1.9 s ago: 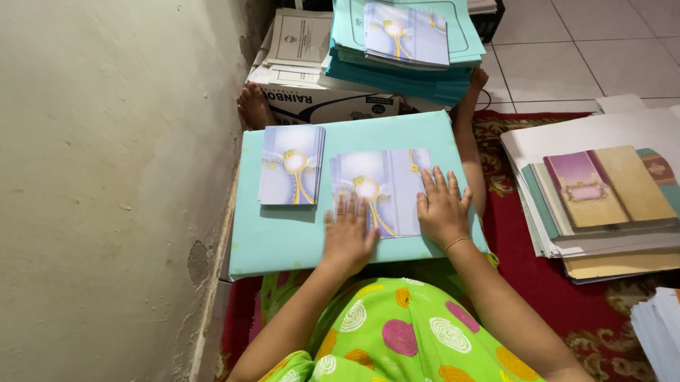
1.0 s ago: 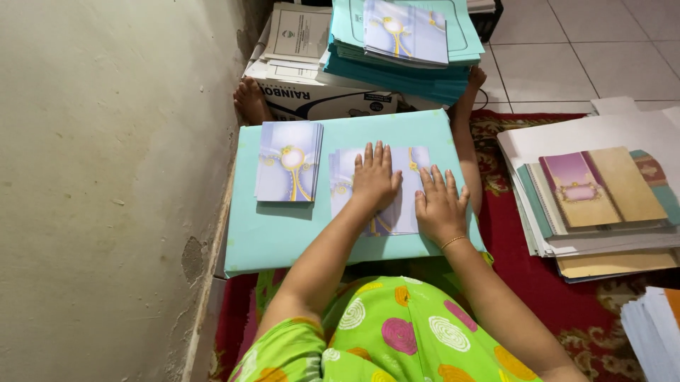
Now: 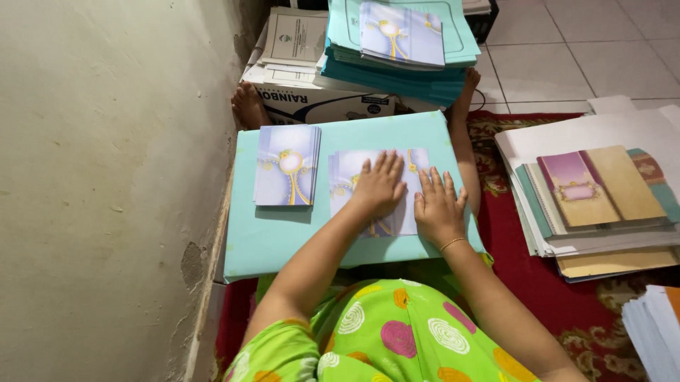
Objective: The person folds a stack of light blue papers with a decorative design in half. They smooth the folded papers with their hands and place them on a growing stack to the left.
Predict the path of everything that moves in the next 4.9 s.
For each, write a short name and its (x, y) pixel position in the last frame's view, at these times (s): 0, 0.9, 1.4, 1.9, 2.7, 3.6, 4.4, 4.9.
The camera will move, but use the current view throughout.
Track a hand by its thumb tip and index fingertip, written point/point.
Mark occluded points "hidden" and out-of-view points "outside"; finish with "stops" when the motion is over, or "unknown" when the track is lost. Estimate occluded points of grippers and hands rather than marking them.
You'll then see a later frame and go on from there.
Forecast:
light blue decorated card: (358, 188) (358, 188) (361, 194) (287, 176) stops
light blue decorated card: (411, 191) (411, 191) (411, 191) (356, 197) (381, 190) (366, 193) stops
left hand: (406, 184)/(402, 160) (383, 219)/(363, 190) (361, 211)/(335, 183) (281, 212)/(235, 203) (369, 233)/(356, 222) (371, 207)/(360, 179) stops
right hand: (418, 195)/(420, 173) (392, 208)/(404, 184) (391, 209)/(399, 184) (373, 208)/(366, 197) (377, 246)/(381, 225) (431, 217)/(429, 203) (379, 222)/(387, 194) (377, 198)/(383, 172)

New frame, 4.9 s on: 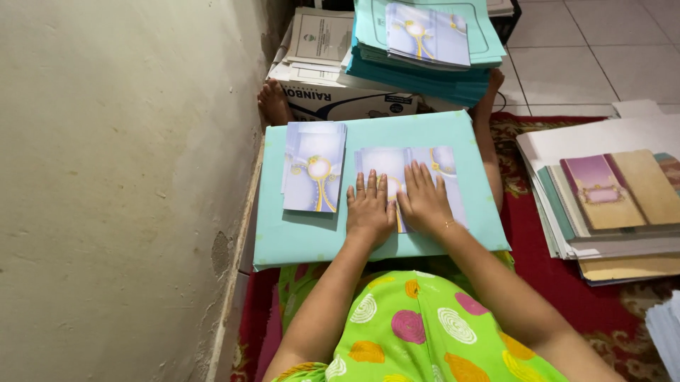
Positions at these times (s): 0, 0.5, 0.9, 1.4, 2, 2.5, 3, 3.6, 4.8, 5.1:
right hand: (400, 193)/(406, 168) (394, 172)/(398, 150) (428, 239)/(425, 212) (398, 193)/(400, 170) (399, 203)/(402, 179) (401, 216)/(403, 190) (400, 209)/(402, 186) (401, 206)/(406, 182) (399, 197)/(403, 173) (394, 171)/(400, 149)

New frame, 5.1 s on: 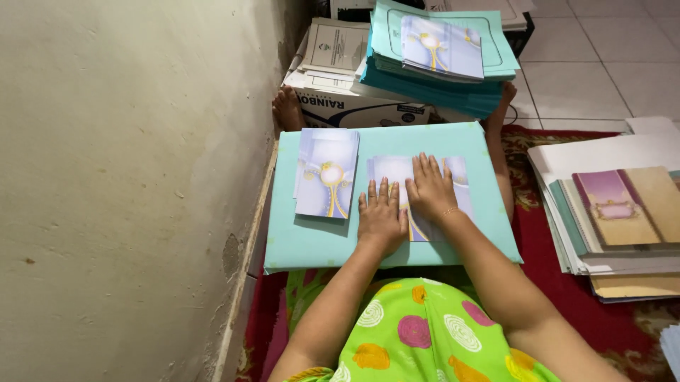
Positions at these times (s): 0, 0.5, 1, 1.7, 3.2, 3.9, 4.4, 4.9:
right hand: (406, 180)/(413, 159) (459, 232)/(469, 207) (449, 231)/(464, 208) (412, 222)/(415, 198) (445, 234)/(460, 210) (410, 177)/(418, 156) (411, 194)/(417, 171) (408, 205)/(412, 182)

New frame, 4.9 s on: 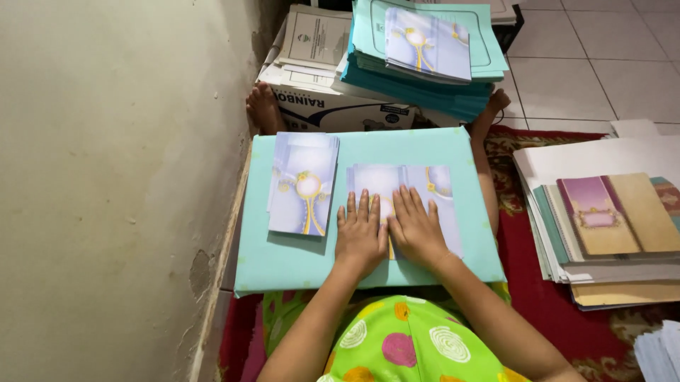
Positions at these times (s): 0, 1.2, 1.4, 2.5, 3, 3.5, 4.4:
left hand: (386, 226)/(377, 197) (406, 229)/(393, 193) (433, 205)/(422, 174) (429, 200)/(417, 171) (387, 249)/(378, 213) (404, 254)/(381, 213) (424, 191)/(416, 162)
right hand: (390, 219)/(394, 193) (438, 223)/(449, 194) stops

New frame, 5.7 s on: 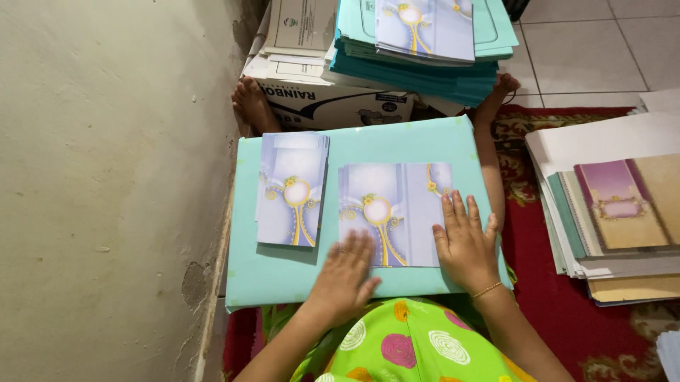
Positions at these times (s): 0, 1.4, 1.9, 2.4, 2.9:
left hand: (380, 278)/(371, 239) (431, 243)/(422, 205) (415, 258)/(401, 218) (402, 255)/(359, 218) (393, 250)/(356, 217)
right hand: (436, 227)/(445, 197) (435, 224)/(444, 196) (435, 224)/(443, 197) (417, 231)/(434, 203) (409, 227)/(425, 196)

